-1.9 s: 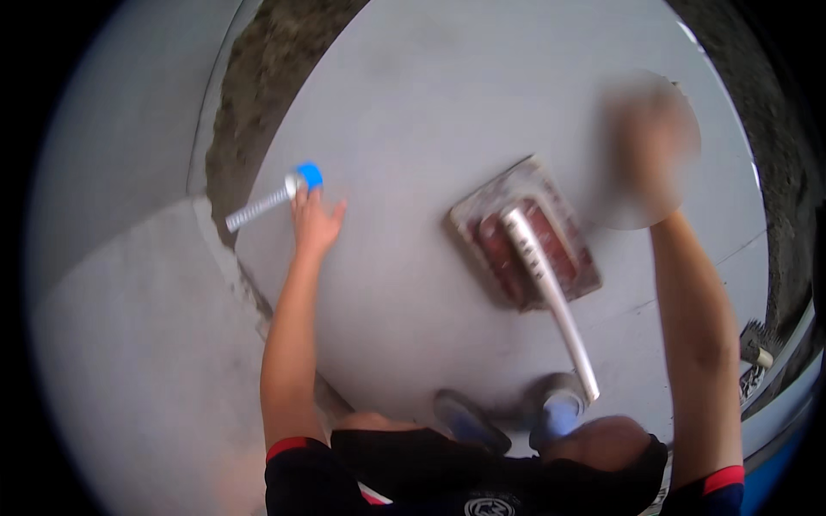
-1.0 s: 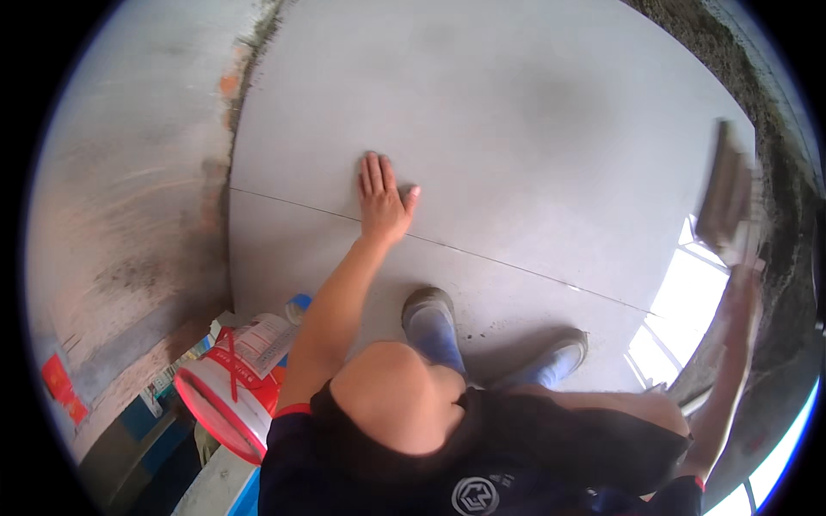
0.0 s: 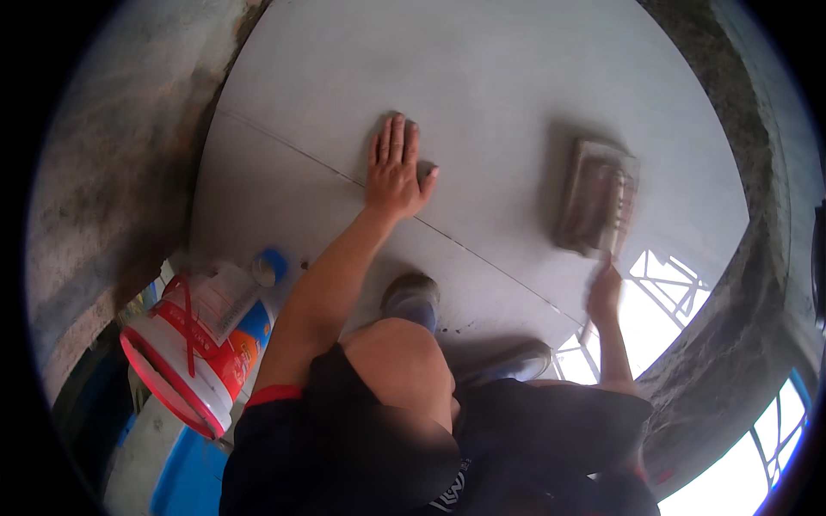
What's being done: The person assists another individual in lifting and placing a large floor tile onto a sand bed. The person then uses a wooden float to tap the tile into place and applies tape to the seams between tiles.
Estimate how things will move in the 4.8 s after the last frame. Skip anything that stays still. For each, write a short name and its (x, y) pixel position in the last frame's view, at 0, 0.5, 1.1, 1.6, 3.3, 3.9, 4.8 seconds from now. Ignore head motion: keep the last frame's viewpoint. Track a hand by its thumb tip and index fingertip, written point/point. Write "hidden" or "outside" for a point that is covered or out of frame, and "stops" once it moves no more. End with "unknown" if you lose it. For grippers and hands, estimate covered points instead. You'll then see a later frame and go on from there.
red rubber tile-tapping float with white handle: (599, 201) (758, 143) (683, 65) (723, 21) (681, 200) (624, 176) (747, 271)
left hand: (429, 168)/(407, 125) (420, 150)/(384, 110) (438, 134)/(398, 91) (427, 137)/(387, 94) (316, 112)/(273, 103) (309, 109)/(267, 99) (391, 146)/(353, 117)
right hand: (610, 257)/(606, 260) (729, 218)/(709, 214) (686, 102)/(668, 115) (711, 59)/(691, 79) (635, 228)/(634, 234) (628, 227)/(620, 244) (702, 333)/(682, 324)

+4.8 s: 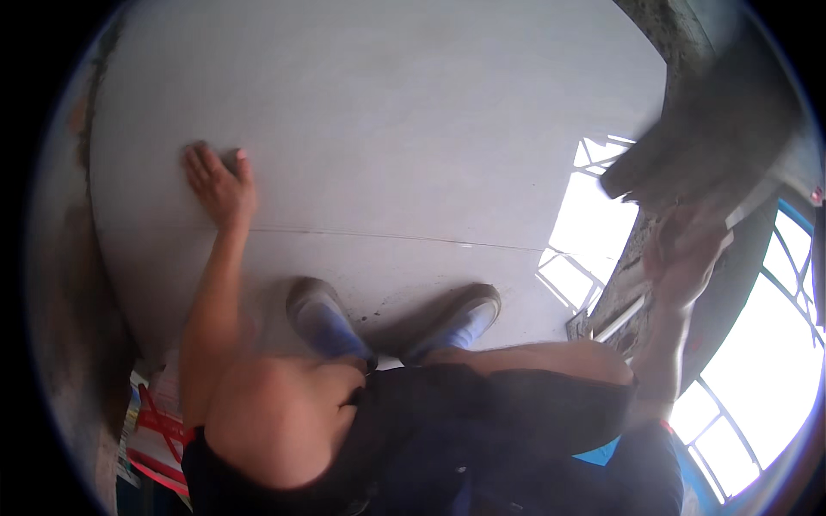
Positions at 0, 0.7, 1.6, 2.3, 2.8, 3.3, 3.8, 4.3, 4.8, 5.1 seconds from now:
red rubber tile-tapping float with white handle: (710, 135) (613, 181) (665, 185) (547, 154) (547, 154) (547, 154) (705, 216) (552, 131) (455, 132) (688, 75)
left hand: (244, 150)/(200, 142) (230, 139)/(199, 128) (216, 135)/(187, 124) (216, 162)/(194, 143) (206, 181)/(220, 161) (236, 215)/(195, 165) (270, 225)/(224, 178) (295, 222)/(239, 173) unknown
right hand: (676, 226)/(646, 220) (626, 264)/(592, 266) (677, 258)/(647, 266) (616, 262)/(610, 257) (614, 266)/(610, 259) (599, 246)/(580, 247) (698, 279)/(679, 268) (613, 216)/(598, 239) (513, 188)/(519, 215) (647, 172)/(615, 173)

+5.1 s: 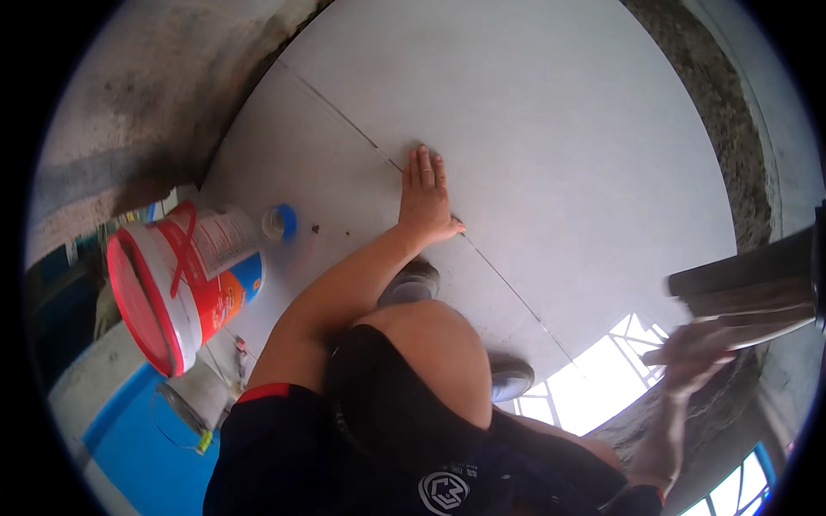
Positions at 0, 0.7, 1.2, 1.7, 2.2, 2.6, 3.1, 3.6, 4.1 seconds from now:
red rubber tile-tapping float with white handle: (751, 286) (572, 218) (624, 104) outside outside (531, 105) (587, 223) (681, 260) (762, 307)
left hand: (464, 220)/(439, 156) (484, 217)/(449, 155) (481, 221)/(439, 165) (471, 223)/(431, 172) (470, 223)/(431, 170) (480, 219)/(437, 163) (470, 222)/(434, 162) (469, 216)/(431, 155) (469, 215)/(431, 152)
right hand: (696, 334)/(676, 327) (607, 277)/(604, 293) (630, 202)/(618, 216) (563, 11)/(544, 65) (600, 10)/(578, 51) (588, 136)/(592, 178) (608, 273)/(597, 299) (644, 322)/(628, 325) (701, 359)/(681, 341)

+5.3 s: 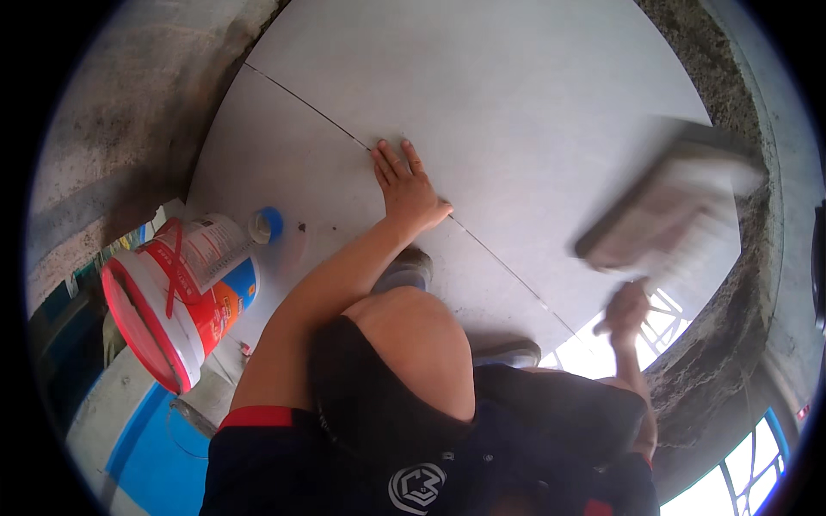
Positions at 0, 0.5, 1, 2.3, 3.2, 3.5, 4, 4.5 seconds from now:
red rubber tile-tapping float with white handle: (665, 204) (533, 186) (533, 186) (625, 288) (713, 355) (606, 231) (591, 202) (703, 165)
left hand: (441, 205)/(402, 145) (434, 199)/(399, 138) (433, 225)/(421, 148) (428, 214)/(426, 138) unknown
right hand: (641, 285)/(625, 282) (575, 250)/(570, 257) (535, 324)/(562, 327) (632, 323)/(603, 329) (694, 393)/(668, 376) (621, 277)/(596, 298) (599, 249)/(585, 274) (661, 218)/(645, 231)

